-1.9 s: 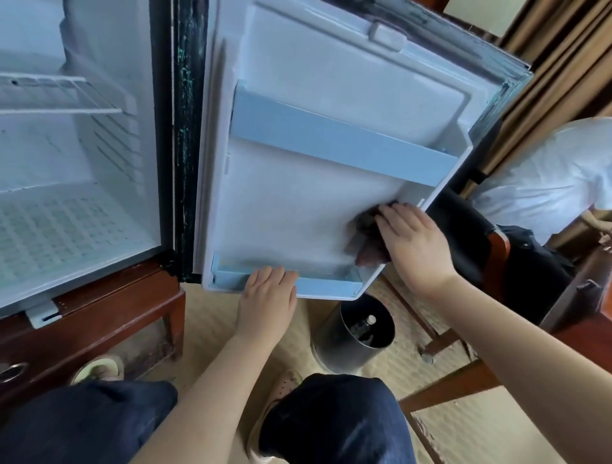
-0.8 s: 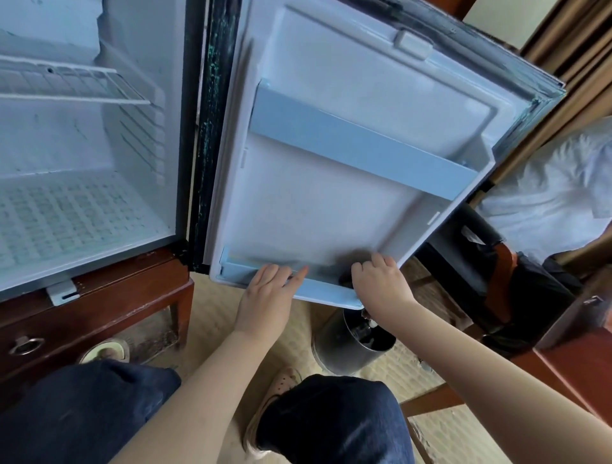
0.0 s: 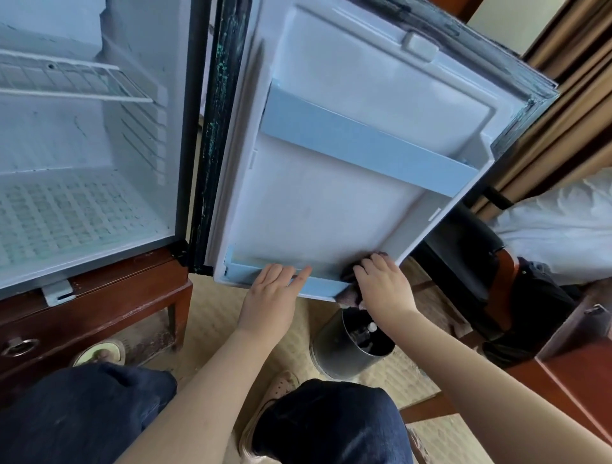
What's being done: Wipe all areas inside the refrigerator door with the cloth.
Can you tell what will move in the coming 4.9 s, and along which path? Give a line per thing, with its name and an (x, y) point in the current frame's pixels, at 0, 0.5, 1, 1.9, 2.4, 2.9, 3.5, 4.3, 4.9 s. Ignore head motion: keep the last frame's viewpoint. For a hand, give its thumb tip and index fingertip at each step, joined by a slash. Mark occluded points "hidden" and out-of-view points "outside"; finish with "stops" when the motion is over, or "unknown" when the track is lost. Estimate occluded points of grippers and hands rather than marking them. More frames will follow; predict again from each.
dark brown cloth: (353, 284) (395, 222) (405, 212) (406, 209) (381, 255) (390, 237) (393, 230) (375, 321) (373, 320)
mini refrigerator door with blue shelves: (352, 167) (345, 161) (345, 162) (343, 160) (345, 168) (342, 171) (338, 173) (344, 176) (336, 178)
left hand: (280, 297)/(302, 266) (284, 298)/(302, 264) (286, 298)/(303, 263) (285, 296)/(302, 265) (283, 299)/(301, 269) (278, 301)/(299, 270) (281, 301)/(301, 269) (278, 309)/(300, 274) (275, 299)/(295, 280)
right hand: (372, 323)/(367, 294) (411, 207)/(407, 206) (402, 243)/(418, 224) (400, 223)/(403, 221) (389, 274)/(383, 262) (404, 241)/(409, 240) (402, 248)/(416, 241) (393, 322)/(379, 308) (384, 332)/(378, 325)

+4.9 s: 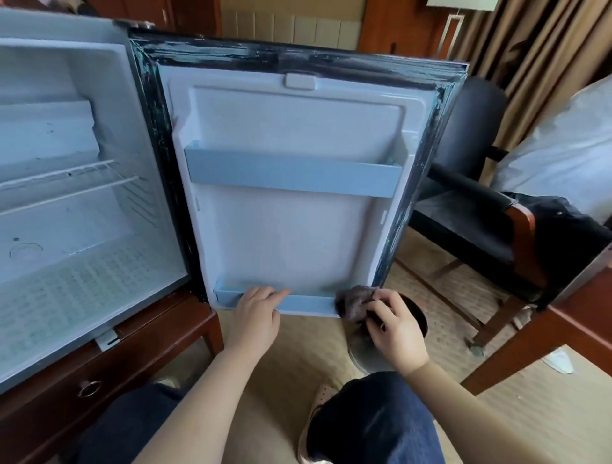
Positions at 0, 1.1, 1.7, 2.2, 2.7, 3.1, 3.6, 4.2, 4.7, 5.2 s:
dark brown cloth: (359, 304) (450, 163) (407, 181) (427, 199) (409, 192) (400, 239) (414, 217) (421, 217) (399, 271) (405, 235)
mini refrigerator door with blue shelves: (296, 191) (295, 194) (293, 206) (294, 206) (288, 212) stops
left hand: (271, 306)/(286, 287) (346, 181)/(334, 172) (335, 185)/(331, 171) (332, 187)/(331, 168) (321, 194)/(326, 180) stops
right hand: (370, 313)/(365, 308) (481, 168)/(492, 107) (430, 190)/(432, 163) (448, 199)/(453, 145) (433, 191)/(435, 152) (429, 226)/(414, 192) (444, 196)/(429, 162) (453, 188)/(437, 160) (423, 255)/(402, 225) (417, 209)/(418, 175)

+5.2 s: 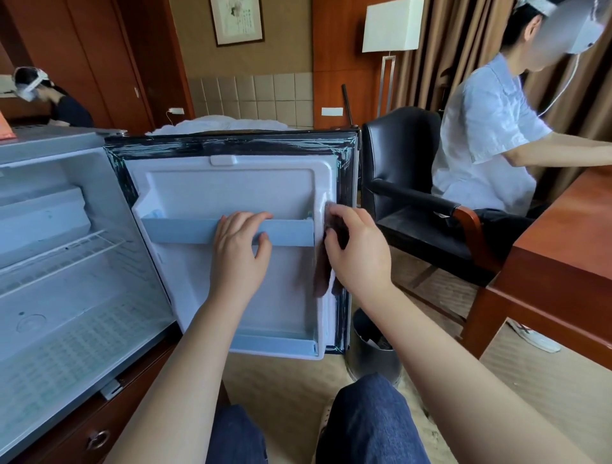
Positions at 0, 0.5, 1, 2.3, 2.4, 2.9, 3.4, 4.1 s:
dark brown cloth: (328, 249) (326, 223) (334, 244) (334, 275) (331, 248) (332, 303) (325, 285) (329, 310)
left hand: (259, 232)/(266, 217) (260, 227)/(265, 219) (260, 228)/(265, 220) (316, 220)/(306, 224) (312, 221)/(306, 225) (311, 222)/(305, 226) (305, 223)/(305, 225) (304, 223)/(304, 223)
right hand: (332, 229)/(329, 205) (334, 214)/(323, 191) (338, 224)/(325, 215) (339, 249)/(326, 228) (335, 214)/(325, 184) (341, 298)/(327, 277) (327, 283)/(320, 278) (322, 304)/(319, 302)

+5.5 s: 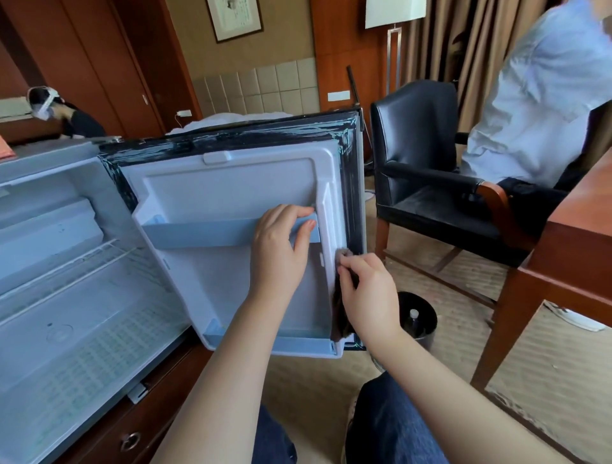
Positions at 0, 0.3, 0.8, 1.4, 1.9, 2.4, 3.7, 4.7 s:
dark brown cloth: (341, 297) (346, 309) (349, 332) (347, 328) (350, 365) (347, 357) (340, 274) (341, 249)
mini refrigerator door with blue shelves: (242, 246) (244, 244) (249, 241) (253, 241) (251, 243) (253, 242) (245, 247) (245, 243)
right hand: (343, 264)/(337, 258) (348, 276)/(339, 270) (346, 329)/(345, 325) (346, 333)/(337, 315) (355, 351)/(356, 337) (352, 344)/(345, 327) (345, 253)/(341, 239) (344, 217)/(336, 208)

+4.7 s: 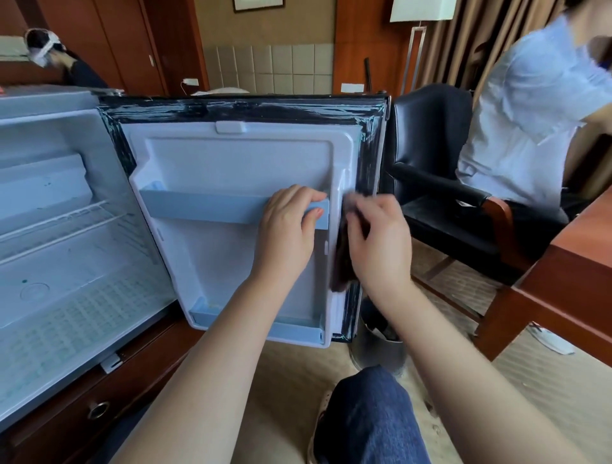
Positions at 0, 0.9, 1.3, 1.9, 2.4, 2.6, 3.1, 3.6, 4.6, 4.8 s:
dark brown cloth: (345, 244) (350, 186) (356, 220) (345, 284) (350, 221) (346, 279) (350, 321) (340, 319) (353, 233) (349, 283)
mini refrigerator door with blue shelves: (246, 225) (244, 225) (244, 225) (244, 226) (241, 228) (243, 227) (244, 226) (235, 232) (238, 230) (241, 229)
left hand: (312, 207)/(317, 201) (312, 210)/(319, 201) (312, 210)/(319, 201) (310, 212)/(319, 202) (308, 213)/(315, 202) (309, 212)/(317, 201) (336, 204)/(321, 205) (328, 211)/(309, 211) (331, 212)/(313, 212) (330, 212)/(315, 210)
right hand: (354, 212)/(346, 201) (359, 120)/(352, 105) (363, 166)/(354, 153) (352, 263)/(346, 252) (357, 182)/(353, 168) (354, 252)/(347, 244) (351, 300)/(344, 295) (345, 298)/(344, 292) (362, 201)/(362, 192) (357, 263)/(354, 252)

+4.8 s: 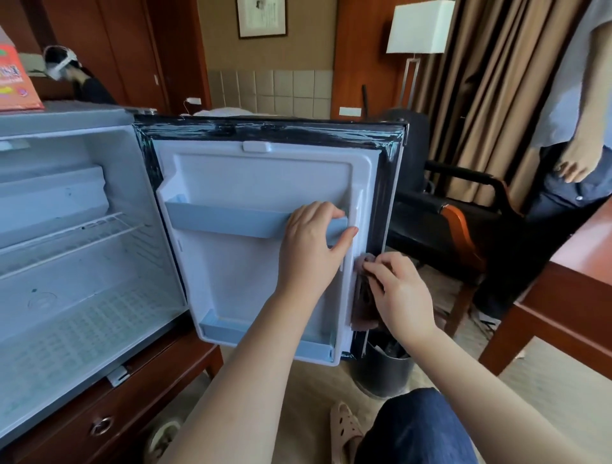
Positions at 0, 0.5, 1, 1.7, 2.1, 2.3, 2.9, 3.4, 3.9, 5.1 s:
dark brown cloth: (364, 295) (383, 200) (389, 188) (396, 170) (400, 181) (387, 175) (387, 152) (386, 171) (385, 155) (389, 156)
right hand: (372, 275)/(369, 264) (391, 162)/(387, 153) (393, 141)/(389, 135) (411, 130)/(405, 124) (408, 146)/(400, 135) (389, 151)/(381, 137) (396, 150)/(382, 141) (400, 188)/(383, 175) (404, 168)/(387, 152) (402, 174)/(390, 161)

